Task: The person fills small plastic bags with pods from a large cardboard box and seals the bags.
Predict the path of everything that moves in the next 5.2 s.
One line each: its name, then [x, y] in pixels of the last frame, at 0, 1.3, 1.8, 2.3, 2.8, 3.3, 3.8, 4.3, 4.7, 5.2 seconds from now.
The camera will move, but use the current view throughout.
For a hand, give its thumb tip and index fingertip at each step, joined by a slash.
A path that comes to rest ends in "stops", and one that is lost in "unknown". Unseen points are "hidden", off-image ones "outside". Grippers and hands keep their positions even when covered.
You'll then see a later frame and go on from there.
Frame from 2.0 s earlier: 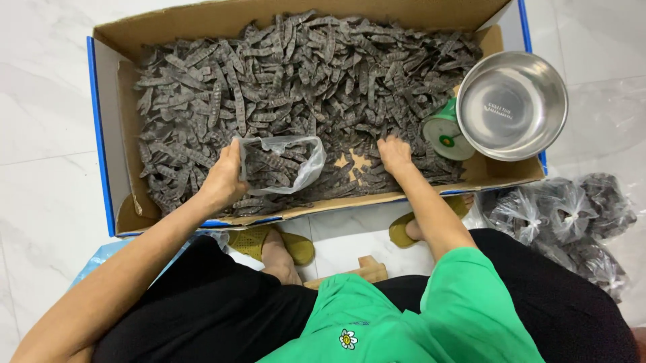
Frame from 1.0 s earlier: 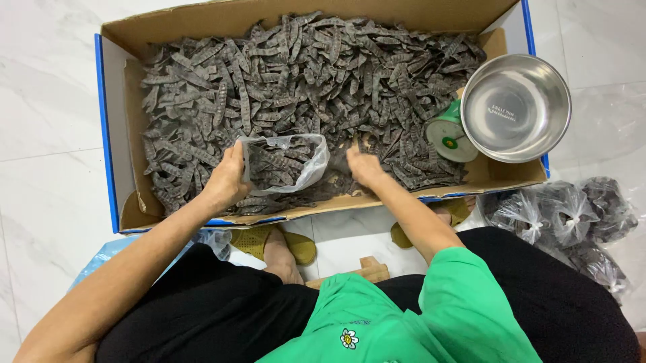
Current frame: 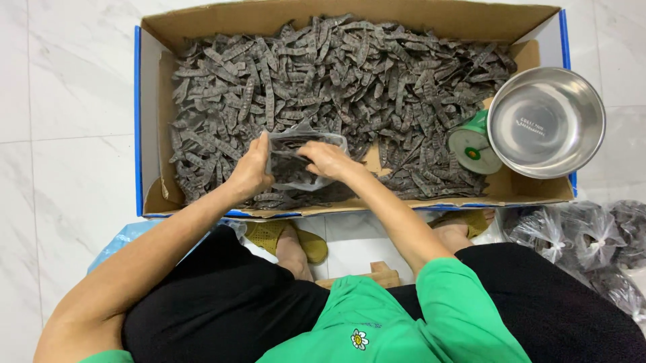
clear plastic bag of pods: [303, 161] [317, 166] [323, 167] [479, 116] [567, 116] [553, 121] stops
left hand: [270, 178]/[263, 131] [294, 169]/[302, 143] [302, 174]/[320, 139] [307, 162]/[306, 123] [306, 163]/[305, 121] [309, 165]/[310, 124] [311, 160]/[314, 120] [312, 160]/[315, 120] [302, 162]/[304, 122] [302, 163]/[307, 126]
right hand: [310, 169]/[298, 153] [317, 189]/[316, 181] [329, 152]/[322, 152] [540, 86]/[541, 67] outside outside [620, 157]/[645, 164] [366, 157]/[363, 148] [351, 166]/[352, 163] [367, 194]/[360, 151]

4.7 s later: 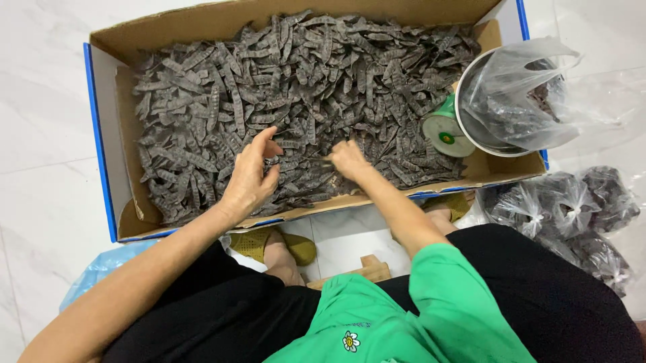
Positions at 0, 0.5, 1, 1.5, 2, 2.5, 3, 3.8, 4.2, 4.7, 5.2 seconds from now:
handful of dark dried pods: hidden hidden hidden hidden hidden [349, 148] [437, 100] [580, 95] [531, 89] hidden hidden
left hand: [276, 167]/[274, 126] [277, 168]/[277, 130] [278, 169]/[277, 131] [278, 170]/[280, 136] [277, 171]/[282, 143] [275, 174]/[282, 152] [297, 179]/[306, 161] [295, 181]/[303, 166] [295, 182]/[303, 169] [298, 181]/[306, 168] [292, 184]/[302, 170]
right hand: [331, 162]/[332, 159] [349, 189]/[338, 147] [337, 203]/[338, 184] [341, 202]/[337, 185] [337, 184]/[326, 167] [356, 160]/[351, 151] [437, 117]/[431, 107] [602, 105]/[602, 99] [536, 92]/[538, 75] [597, 59]/[621, 36] [407, 97]/[409, 89]

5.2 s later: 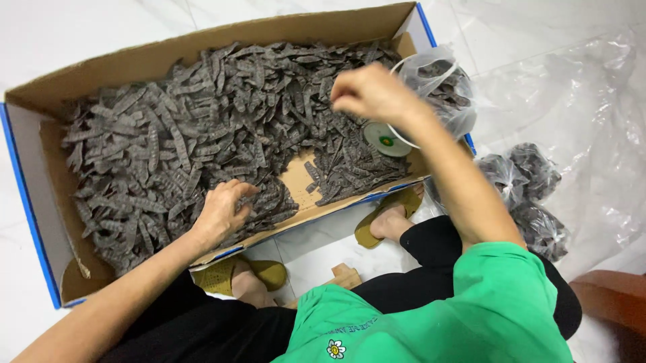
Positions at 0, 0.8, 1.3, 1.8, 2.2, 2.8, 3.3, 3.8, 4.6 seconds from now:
left hand: [247, 208]/[255, 193] [240, 209]/[243, 195] [240, 203]/[247, 191] [252, 212]/[259, 196] [253, 212]/[258, 199] [250, 213]/[254, 202] [251, 216]/[255, 204] [250, 217]/[255, 206] [248, 217]/[249, 206]
right hand: [334, 108]/[336, 101] [317, 161]/[330, 128] [314, 168]/[318, 164] [312, 204]/[297, 167] [310, 217]/[285, 191] [317, 188]/[309, 180] [308, 199]/[301, 188] [332, 199]/[323, 193] [340, 202]/[336, 198]

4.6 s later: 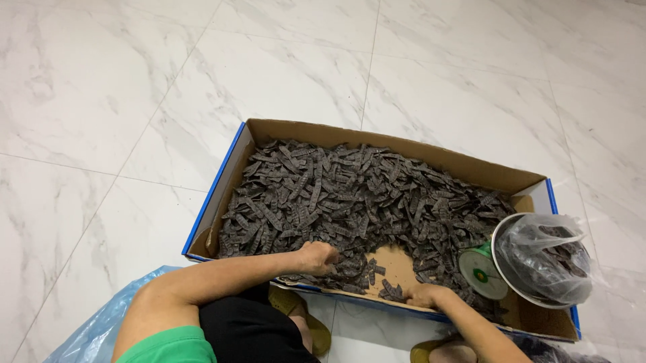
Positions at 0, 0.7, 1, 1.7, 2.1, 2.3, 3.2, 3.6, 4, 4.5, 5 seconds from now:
clear plastic bag of pods: [544, 258] [544, 258] [544, 258] [544, 258] [544, 258] [544, 258] [544, 258] [544, 258] [544, 258] [544, 258] [535, 269]
handful of dark dried pods: hidden [415, 253] [597, 245] [569, 250] hidden hidden hidden hidden hidden hidden hidden
handful of dark dried pods: hidden hidden hidden hidden hidden hidden hidden [346, 275] [362, 260] [595, 248] [569, 248]
left hand: [329, 270]/[333, 261] [327, 276]/[332, 266] [325, 279]/[333, 268] [325, 282]/[332, 271] [328, 280]/[337, 271] [330, 280]/[337, 272] [328, 281]/[333, 272] [325, 282]/[331, 272] [323, 283]/[329, 273] [340, 273]/[344, 262] [523, 270]/[539, 257]
right hand: [408, 305]/[404, 299] [415, 262]/[414, 259] [603, 231]/[598, 219] [560, 243]/[560, 231] [556, 230]/[555, 224] [417, 249]/[414, 242] [341, 274]/[350, 269] [343, 272]/[349, 263] [361, 260]/[363, 258] [589, 247]/[591, 240] [562, 249]/[570, 246]

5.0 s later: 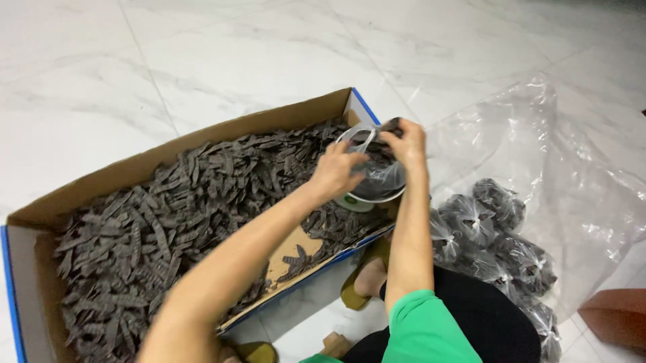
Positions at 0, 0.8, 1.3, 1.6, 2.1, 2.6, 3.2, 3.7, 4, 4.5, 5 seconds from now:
clear plastic bag of pods: [374, 164] [379, 161] [382, 159] [340, 157] [210, 239] [190, 247] [199, 245] [199, 246] [197, 248] [189, 256] [189, 258]
few dark dried pods: hidden hidden hidden hidden hidden hidden [276, 233] [184, 237] [191, 251] hidden hidden
left hand: [362, 176]/[366, 158] [363, 146]/[367, 134] [360, 146]/[364, 133] [295, 159]/[298, 139] [163, 247]/[162, 239] [148, 272]/[144, 263] [164, 271]/[159, 263] [169, 266]/[162, 258] [168, 270]/[157, 260] [164, 277]/[153, 266] [162, 270]/[151, 259]
right hand: [383, 135]/[386, 129] [400, 140]/[399, 130] [424, 130]/[428, 134] [383, 125]/[385, 127] [239, 202]/[242, 204] [255, 232]/[254, 220] [281, 222]/[280, 219] [201, 226]/[193, 222] [209, 241]/[203, 238] [191, 249]/[183, 234] [205, 232]/[208, 227]

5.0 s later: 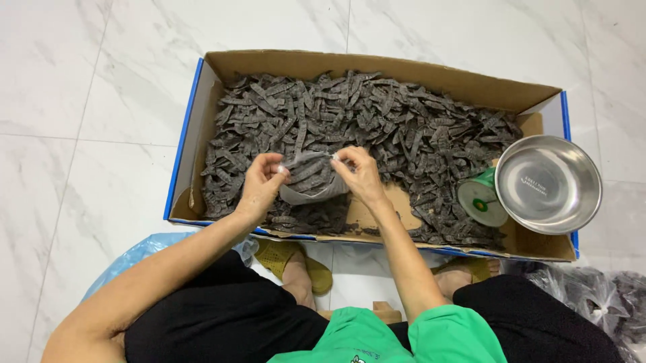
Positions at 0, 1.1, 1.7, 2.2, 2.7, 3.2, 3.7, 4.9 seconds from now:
clear plastic bag of pods: [310, 177] [318, 207] [319, 200] [320, 200] [322, 198] [323, 204] [314, 203] [310, 200]
left hand: [285, 173]/[281, 159] [310, 194]/[319, 189] [315, 199]/[312, 184] [327, 187]/[324, 190] [300, 209]/[298, 196] [315, 196]/[320, 182] [310, 197]/[306, 196] [309, 199]/[308, 197]
right hand: [335, 165]/[338, 161] [322, 183]/[324, 184] [323, 184]/[321, 184] [325, 192]/[324, 191] [333, 196]/[336, 194] [319, 191]/[318, 193] [321, 201]/[320, 194] [315, 190]/[315, 196]

